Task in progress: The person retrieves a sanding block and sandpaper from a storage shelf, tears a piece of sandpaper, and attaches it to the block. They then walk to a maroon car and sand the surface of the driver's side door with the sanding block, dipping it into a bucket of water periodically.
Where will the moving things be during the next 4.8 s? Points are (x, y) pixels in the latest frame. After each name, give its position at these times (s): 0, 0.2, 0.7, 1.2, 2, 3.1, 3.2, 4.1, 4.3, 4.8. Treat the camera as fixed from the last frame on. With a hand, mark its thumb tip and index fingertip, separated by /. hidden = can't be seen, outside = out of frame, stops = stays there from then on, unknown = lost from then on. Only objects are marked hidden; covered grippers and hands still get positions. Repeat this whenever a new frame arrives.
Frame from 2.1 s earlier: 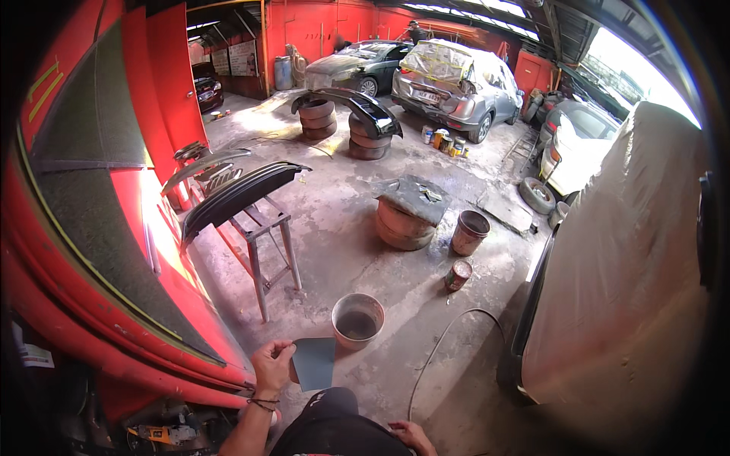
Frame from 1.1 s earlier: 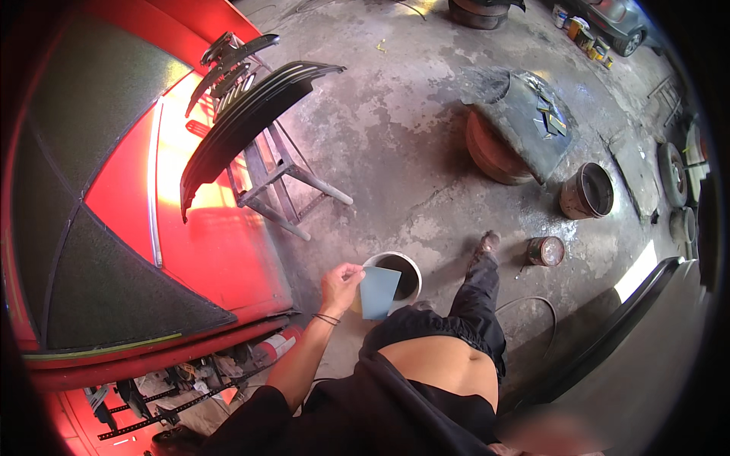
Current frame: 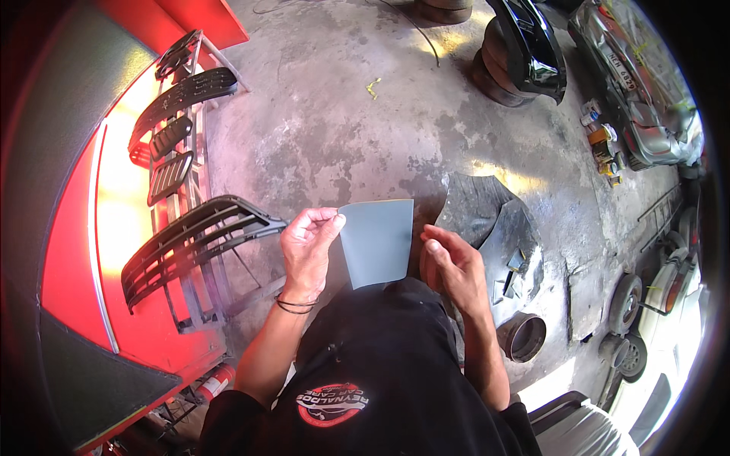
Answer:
blue-grey sandpaper sheet: (378, 242) (379, 166) (361, 40) outside outside outside outside outside outside outside
left hand: (338, 220)/(333, 213) (345, 145)/(340, 141) (338, 31)/(331, 29) outside outside outside outside outside outside outside
right hand: (432, 244)/(428, 230) (405, 162)/(399, 168) (375, 42)/(377, 45) outside outside outside outside outside outside outside

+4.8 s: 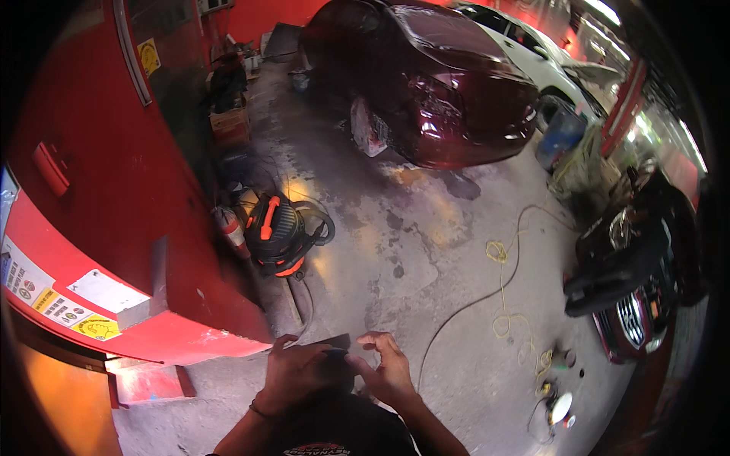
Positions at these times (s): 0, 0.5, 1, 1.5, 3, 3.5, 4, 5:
blue-grey sandpaper sheet: (332, 359) (361, 199) (359, 111) (330, 69) (277, 48) (267, 38) (295, 32) (291, 59)
left hand: (326, 359)/(331, 349) (365, 201)/(364, 196) (363, 110)/(360, 110) (320, 64)/(318, 67) (270, 50)/(271, 51) (266, 38)/(265, 40) (248, 46)/(250, 47) (270, 54)/(270, 55)
right hand: (349, 356)/(360, 343) (370, 205)/(372, 208) (364, 119)/(364, 120) (325, 68)/(326, 69) (272, 46)/(273, 48) (269, 35)/(270, 36) (301, 27)/(301, 28) (289, 58)/(288, 60)

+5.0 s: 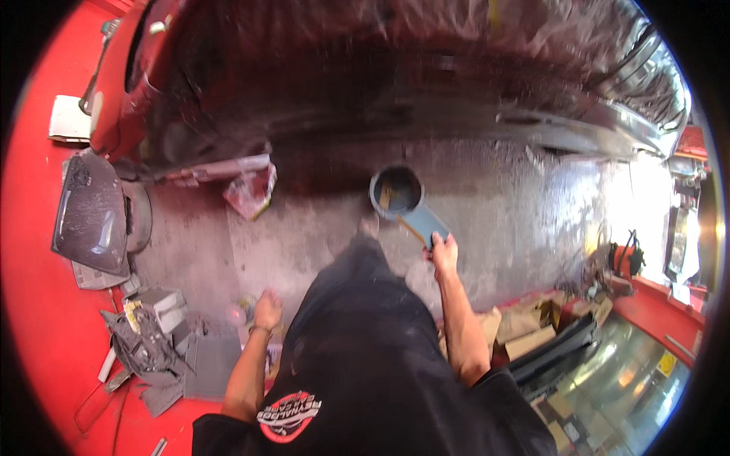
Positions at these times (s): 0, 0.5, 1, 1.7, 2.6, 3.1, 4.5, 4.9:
green sanding block: hidden hidden hidden outside (284, 174) (226, 162) (378, 224) (419, 250)
folded yellow-backed sandpaper: hidden hidden hidden outside (267, 102) (228, 155) (351, 198) (389, 224)
left hand: (279, 296)/(274, 292) (261, 173)/(258, 161) (256, 174)/(258, 168) (319, 89)/(345, 93) (273, 163)/(307, 178) (216, 144)/(240, 148) (341, 178)/(355, 178) (385, 204)/(393, 204)
right hand: (434, 233)/(433, 236) (489, 92)/(489, 88) unknown

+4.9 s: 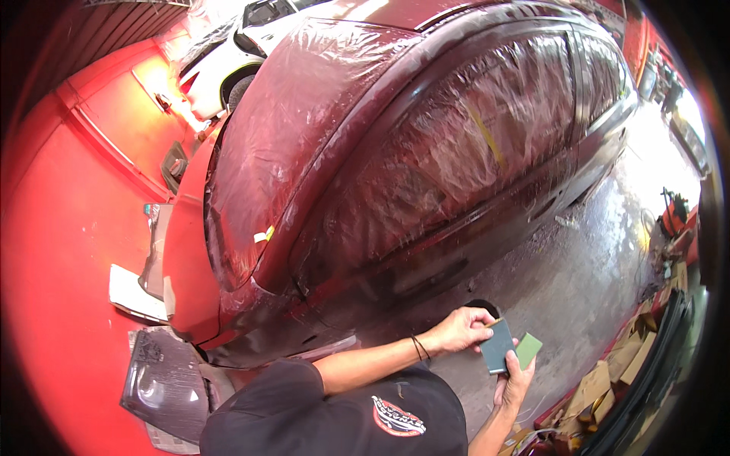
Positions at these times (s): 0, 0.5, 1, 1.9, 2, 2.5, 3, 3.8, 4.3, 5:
green sanding block: (526, 350) (531, 287) (517, 257) (514, 290) (511, 299) (533, 321) (527, 301) (499, 303) (506, 305) (488, 317)
folded yellow-backed sandpaper: (496, 345) (504, 288) (492, 262) (498, 270) (502, 279) (524, 286) (513, 299) (493, 294) (498, 301) (481, 313)
left hand: (492, 333)/(495, 330) (496, 273)/(498, 268) (477, 247)/(476, 242) (486, 256)/(499, 259) (494, 263)/(504, 264) (518, 269)/(529, 268) (511, 285)/(520, 289) (491, 292)/(495, 299) (489, 293)/(500, 300) (482, 303)/(485, 310)
right hand: (509, 353)/(526, 336) (518, 298)/(528, 279) (504, 270)/(506, 259) (495, 289)/(506, 277) (495, 296)/(507, 285) (533, 317)/(533, 307) (524, 299)/(535, 293) (498, 303)/(509, 297) (502, 305)/(513, 302) (490, 317)/(493, 316)

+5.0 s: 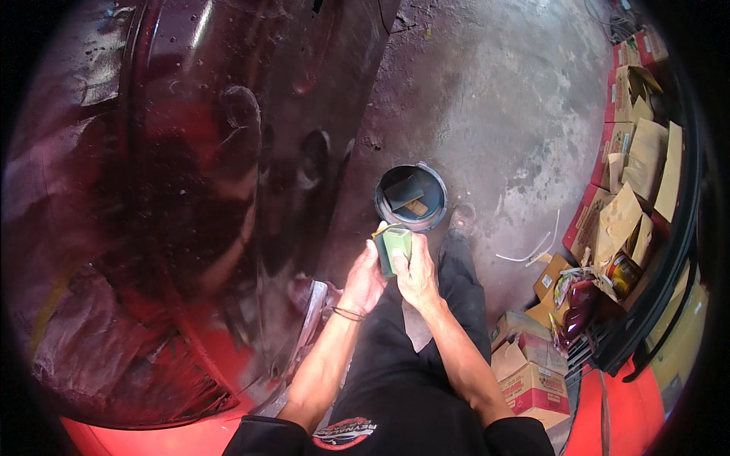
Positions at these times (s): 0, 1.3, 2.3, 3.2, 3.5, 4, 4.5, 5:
green sanding block: (397, 247) (413, 221) (402, 217) (402, 217) (402, 218) (407, 231) (420, 190) (417, 180)
folded yellow-backed sandpaper: (382, 251) (402, 226) (392, 220) (392, 218) (392, 216) (399, 237) (413, 193) (407, 180)
left hand: (370, 241)/(389, 228) (403, 216)/(402, 201) (394, 222)/(389, 211) (394, 224)/(386, 211) (398, 225)/(387, 211) (396, 229)/(395, 220) (400, 190)/(403, 194) (409, 179)/(410, 184)
right hand: (397, 251)/(405, 234) (414, 221)/(419, 209) (402, 214)/(405, 210) (403, 213)/(405, 204) (393, 222)/(402, 209) (397, 239)/(404, 223) (410, 190)/(421, 190) (415, 178)/(417, 181)

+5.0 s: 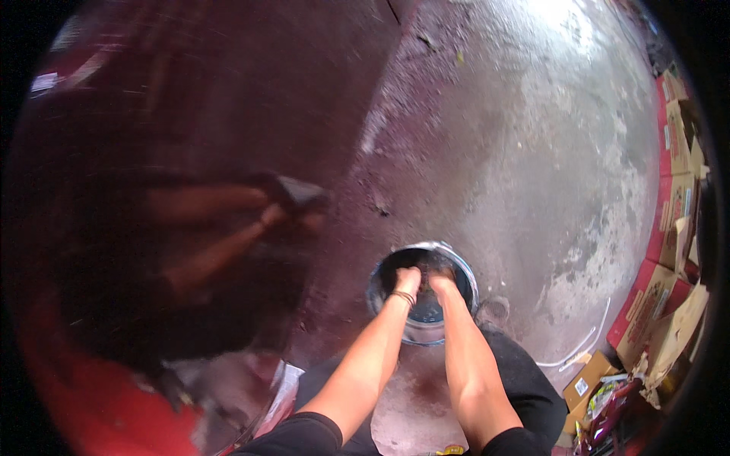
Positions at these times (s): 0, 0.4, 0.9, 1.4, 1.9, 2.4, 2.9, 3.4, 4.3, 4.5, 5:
green sanding block: (432, 275) (428, 263) hidden hidden hidden hidden hidden hidden hidden hidden (66, 124)
folded yellow-backed sandpaper: (418, 274) (409, 257) hidden hidden hidden hidden hidden hidden hidden hidden (57, 122)
left hand: (422, 264)/(423, 269) (383, 296)/(372, 332) unknown
right hand: (430, 264)/(433, 266) (408, 261)/(414, 256) unknown

